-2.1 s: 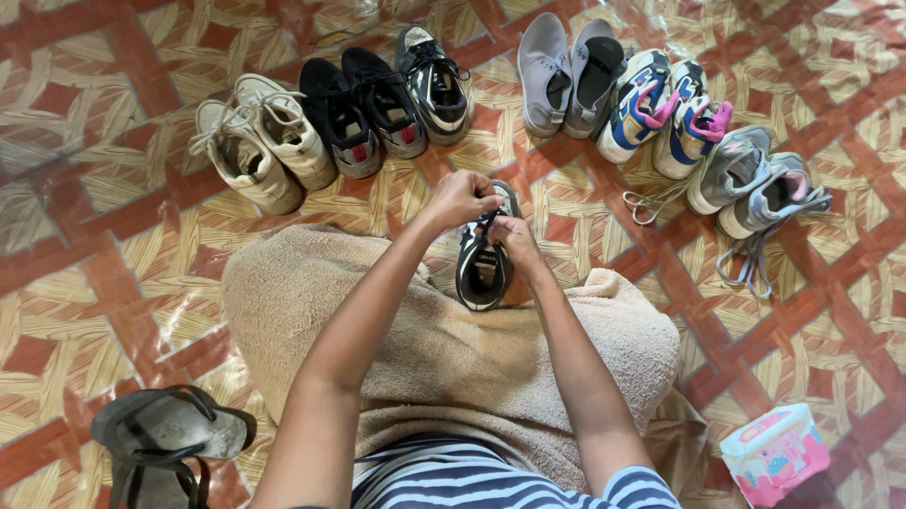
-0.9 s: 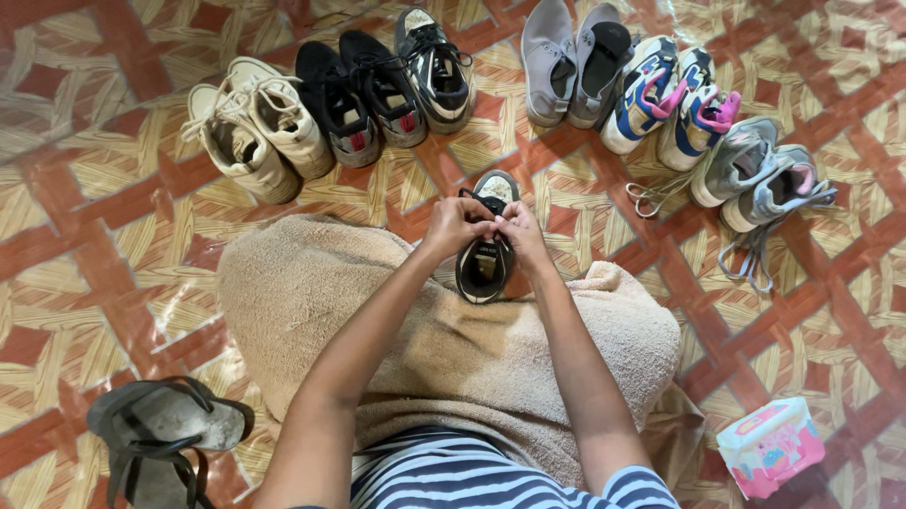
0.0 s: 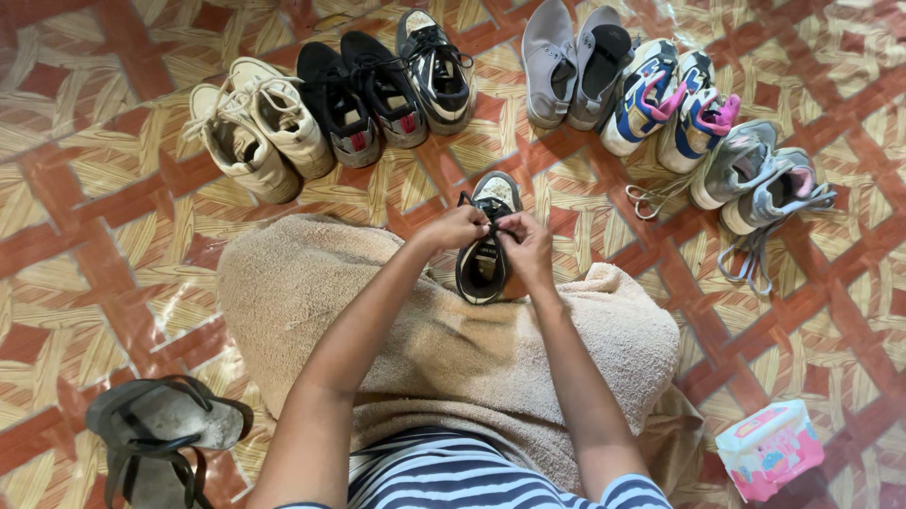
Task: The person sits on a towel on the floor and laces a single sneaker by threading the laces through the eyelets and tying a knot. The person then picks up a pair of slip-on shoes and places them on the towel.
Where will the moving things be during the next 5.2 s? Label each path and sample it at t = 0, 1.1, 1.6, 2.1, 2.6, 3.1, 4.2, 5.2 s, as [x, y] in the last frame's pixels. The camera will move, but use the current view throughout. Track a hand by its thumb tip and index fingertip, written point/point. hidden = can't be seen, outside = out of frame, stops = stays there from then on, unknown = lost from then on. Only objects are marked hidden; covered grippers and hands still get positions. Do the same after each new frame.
black and white sneaker: [487, 240] [484, 236] [486, 236] [487, 235] [505, 106] [467, 51] [445, 31] [445, 31]
left hand: [487, 231]/[485, 233] [457, 217]/[456, 211] [456, 239]/[450, 218] [448, 239]/[441, 225] [453, 238]/[447, 220] [449, 248]/[450, 217] outside outside
right hand: [500, 233]/[504, 226] [512, 240]/[519, 243] [503, 257]/[515, 244] [472, 294]/[482, 281] [506, 161]/[516, 147] [476, 119]/[480, 99] [242, 154]/[228, 142] [310, 178]/[311, 174]

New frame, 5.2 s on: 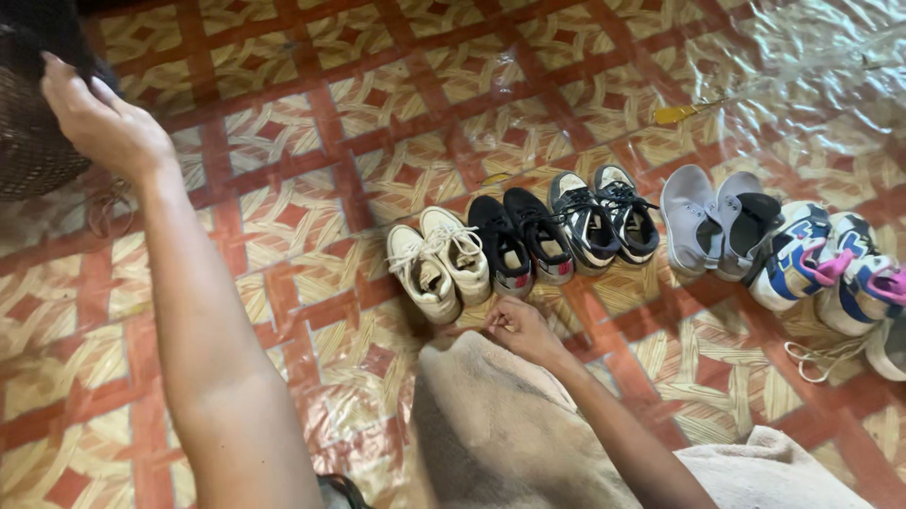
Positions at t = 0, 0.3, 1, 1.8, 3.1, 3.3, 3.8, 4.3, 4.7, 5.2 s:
grey slip-on shoe: [691, 219] [691, 219] [691, 219] [691, 219] [656, 264] [634, 313] [591, 357] [588, 356] [586, 359] [579, 354]
grey slip-on shoe: [742, 225] [742, 225] [742, 225] [742, 225] [703, 275] [685, 324] [663, 371] stops
dark rounded basket-like object: [40, 113] [50, 151] hidden hidden hidden hidden hidden hidden hidden hidden
left hand: [90, 87]/[46, 52] [55, 201]/[25, 188] [78, 371]/[56, 367] [196, 233]/[158, 214] [569, 358]/[569, 346] [582, 353]/[579, 344] [560, 368]/[559, 347] [566, 371]/[576, 345] [570, 341]/[565, 336] [566, 335]/[560, 334]
right hand: [491, 329]/[492, 325] [480, 333]/[478, 329] [445, 331]/[444, 324] [531, 325]/[527, 318] [649, 324]/[650, 316] [629, 379]/[628, 370] [614, 392]/[610, 385] [599, 355]/[602, 350] [600, 345]/[600, 329] [641, 302]/[641, 290]

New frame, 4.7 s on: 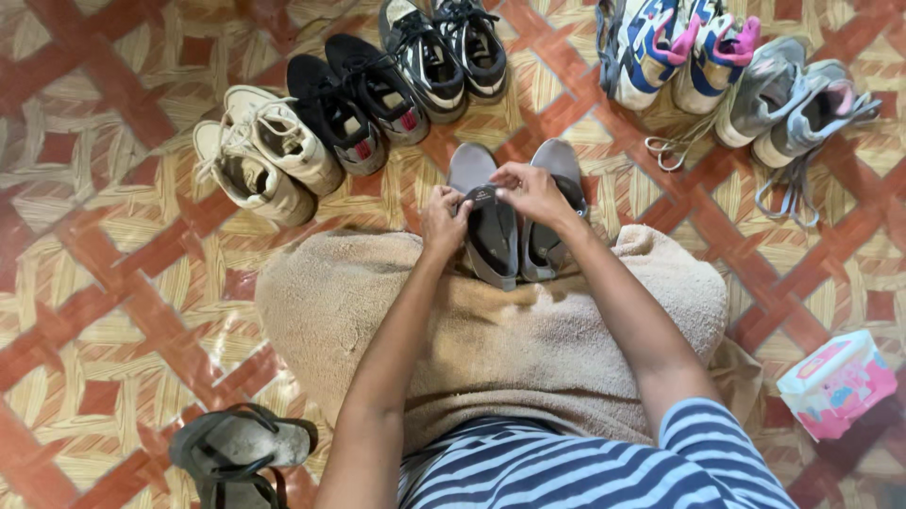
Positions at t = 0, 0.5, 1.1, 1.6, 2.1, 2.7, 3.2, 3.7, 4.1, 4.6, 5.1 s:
grey slip-on shoe: [484, 215] [480, 212] [480, 215] [480, 216] [486, 225] [488, 218] [495, 223] [505, 225] [510, 209] [517, 222] [524, 205]
grey slip-on shoe: [553, 209] [553, 209] [553, 209] [553, 209] [579, 189] [570, 180] [610, 148] [555, 195] [564, 198] [568, 224] [572, 225]
left hand: [471, 203]/[466, 199] [469, 198]/[464, 199] [467, 196]/[460, 199] [475, 218]/[476, 208] [483, 230]/[486, 217] [482, 233]/[488, 219] [490, 213]/[487, 207] [499, 200]/[498, 198] [502, 200]/[502, 199] [499, 230]/[503, 201] [498, 202]/[495, 189]
right hand: [497, 198]/[494, 182] [527, 142]/[524, 128] [496, 212]/[498, 211] [571, 163]/[588, 132] [602, 168]/[610, 166] [565, 206]/[572, 188] [634, 114]/[644, 113] [569, 195]/[576, 191] [544, 263]/[549, 261] [556, 223]/[568, 197] [600, 122]/[610, 99]

